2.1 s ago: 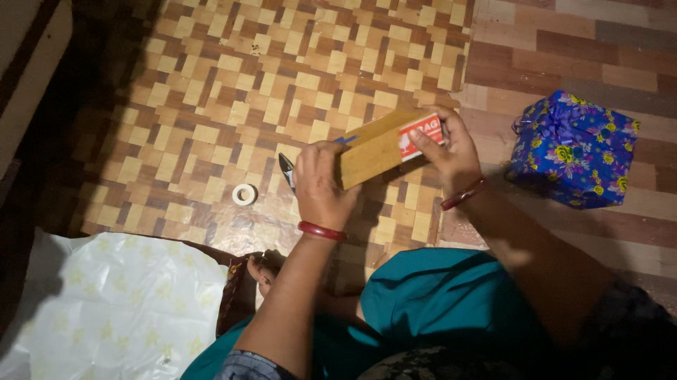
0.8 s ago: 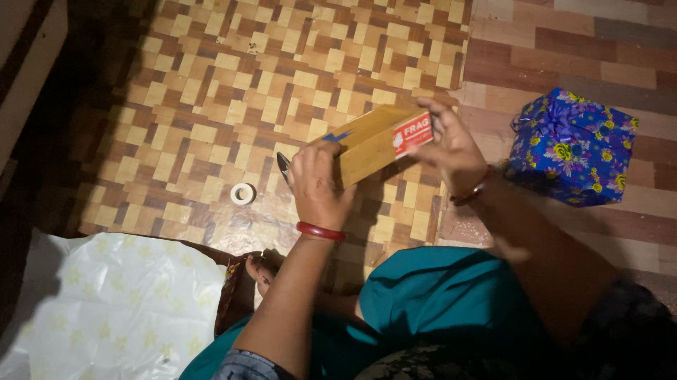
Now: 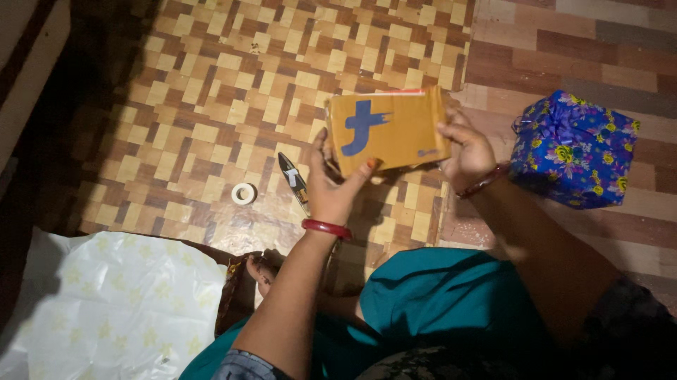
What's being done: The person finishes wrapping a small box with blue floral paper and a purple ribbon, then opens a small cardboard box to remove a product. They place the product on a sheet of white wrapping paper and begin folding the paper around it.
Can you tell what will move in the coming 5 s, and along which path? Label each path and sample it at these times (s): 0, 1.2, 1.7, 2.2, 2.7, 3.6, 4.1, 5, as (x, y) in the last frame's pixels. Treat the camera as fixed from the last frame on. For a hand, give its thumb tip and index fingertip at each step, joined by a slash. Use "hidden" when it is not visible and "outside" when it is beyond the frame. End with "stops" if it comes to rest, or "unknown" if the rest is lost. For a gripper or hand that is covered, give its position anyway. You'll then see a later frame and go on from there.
brown cardboard box: (387, 131) (387, 165) (391, 164) (391, 166) (391, 166) (388, 163) (388, 163) (384, 159)
left hand: (374, 160)/(324, 123) (376, 176)/(364, 140) (382, 182)/(371, 148) (382, 185)/(374, 153) (381, 184)/(373, 153) (374, 174)/(363, 145) stops
right hand: (435, 123)/(422, 101) (404, 148)/(402, 137) (394, 162)/(399, 142) (388, 173)/(394, 149) (406, 160)/(395, 141) (393, 187)/(382, 164) (394, 184)/(383, 165) (389, 184)/(382, 160)

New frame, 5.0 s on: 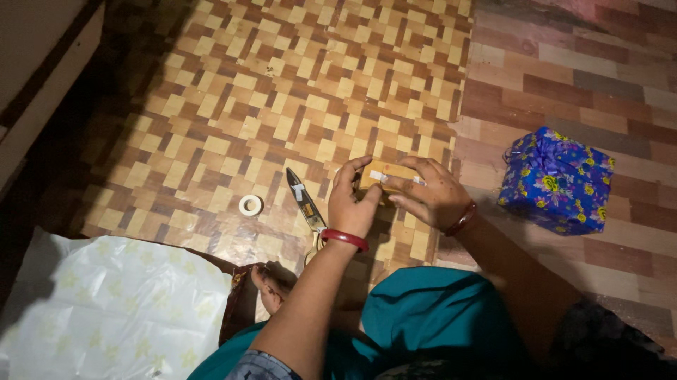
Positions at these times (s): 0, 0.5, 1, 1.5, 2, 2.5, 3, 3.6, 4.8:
brown cardboard box: (389, 177) (387, 178) (392, 189) (370, 242) (379, 217) (451, 188) (484, 213) (530, 249) (404, 172)
left hand: (376, 188)/(368, 159) (374, 188)/(366, 160) (377, 191)/(369, 160) (351, 176)/(345, 166) (371, 205)/(344, 198) (424, 269)/(364, 216) (449, 269)/(407, 231) (522, 331)/(466, 265) (395, 203)/(367, 165)
right hand: (393, 201)/(388, 178) (390, 202)/(384, 179) (417, 175)/(410, 160) (388, 232)/(393, 187) (398, 206)/(404, 202) (492, 200)/(469, 196) (529, 242)/(501, 226) (593, 242)/(539, 215) (473, 179)/(468, 162)

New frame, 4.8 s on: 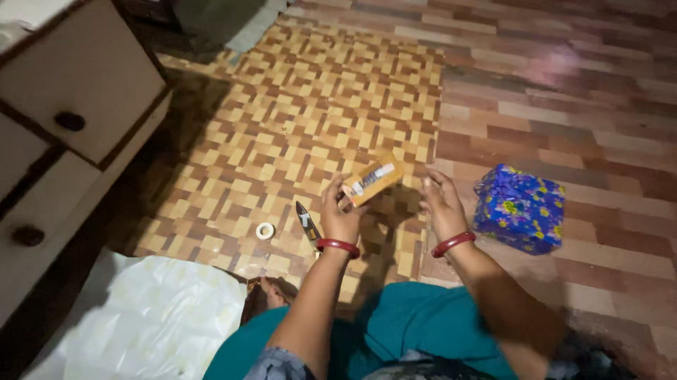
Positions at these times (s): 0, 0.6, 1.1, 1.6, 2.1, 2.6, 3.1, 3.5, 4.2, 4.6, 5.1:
left hand: (369, 206)/(343, 175) (366, 209)/(364, 172) (370, 212)/(361, 179) (366, 199)/(351, 169) (359, 196)/(347, 163) stops
right hand: (429, 184)/(430, 174) (376, 189)/(384, 165) (365, 188)/(383, 176) (363, 175)/(375, 166) (363, 168)/(373, 161) (360, 178)/(379, 163) (358, 177)/(379, 162) (356, 172)/(374, 161) (358, 179)/(378, 164) stops

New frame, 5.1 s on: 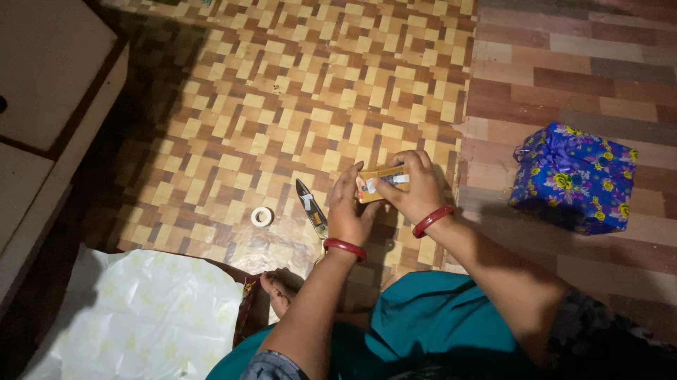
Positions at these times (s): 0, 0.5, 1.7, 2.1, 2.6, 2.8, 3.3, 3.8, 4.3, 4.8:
brown cardboard box: (383, 184) (392, 181) (381, 176) (378, 157) (377, 158) (378, 158) (379, 155) stops
left hand: (379, 205)/(359, 163) (387, 209)/(372, 154) (359, 193)/(368, 154) stops
right hand: (373, 185)/(397, 164) (387, 189)/(397, 162) (385, 190)/(389, 165) (402, 180)/(384, 151) (414, 175)/(392, 140) (413, 178)/(392, 139) (420, 172)/(389, 139) (423, 166)/(395, 134) (418, 166)/(392, 133) (426, 169)/(402, 135)

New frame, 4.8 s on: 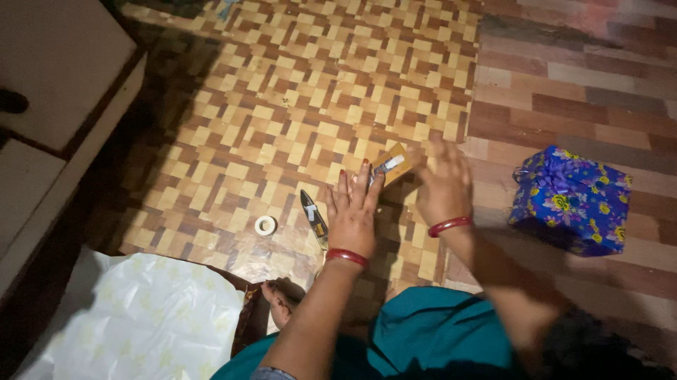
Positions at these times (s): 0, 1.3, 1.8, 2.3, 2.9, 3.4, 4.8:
brown cardboard box: (385, 168) (395, 194) stops
left hand: (366, 209)/(378, 169) (389, 213)/(374, 172) stops
right hand: (429, 186)/(407, 153) (391, 185)/(390, 174) (385, 194)/(387, 178) (385, 192)/(388, 178) (387, 189)/(387, 178) stops

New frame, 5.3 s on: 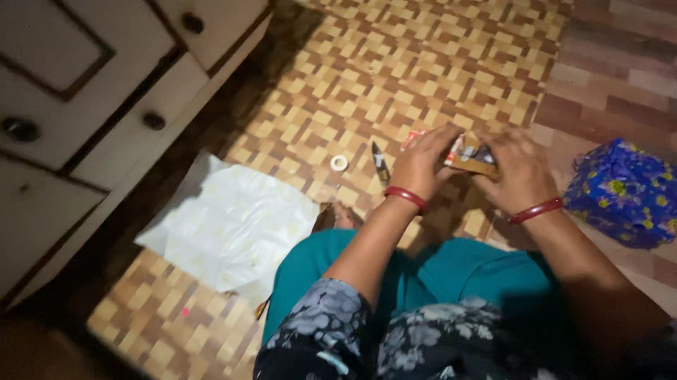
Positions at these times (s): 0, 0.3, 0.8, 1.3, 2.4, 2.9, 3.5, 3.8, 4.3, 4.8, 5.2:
brown cardboard box: (465, 154) (448, 153) (435, 174) (445, 166) (508, 96) (440, 110) (426, 134) stops
white wrapping paper sheet: (227, 227) (227, 227) (220, 231) (216, 228) (376, 119) (374, 115) (385, 120) (405, 125) (434, 124) (439, 127) (441, 129)
left hand: (457, 168)/(457, 128) (403, 160)/(396, 130) (309, 233)/(296, 227) (300, 255)/(292, 253) (418, 189)/(418, 187) (456, 232)/(457, 204) (445, 234)/(449, 210) (459, 208)/(468, 189) (428, 183)/(425, 145) (420, 194)/(419, 156) (420, 196)/(420, 157)
right hand: (470, 178)/(481, 132) (475, 184)/(482, 147) (458, 201)/(473, 167) (461, 191)/(485, 162) (513, 136)/(538, 119) (477, 135)/(479, 125) (450, 193)/(466, 184) (493, 193)/(494, 186) (514, 132)/(518, 117) (537, 115)/(540, 115) (546, 111)/(545, 112)

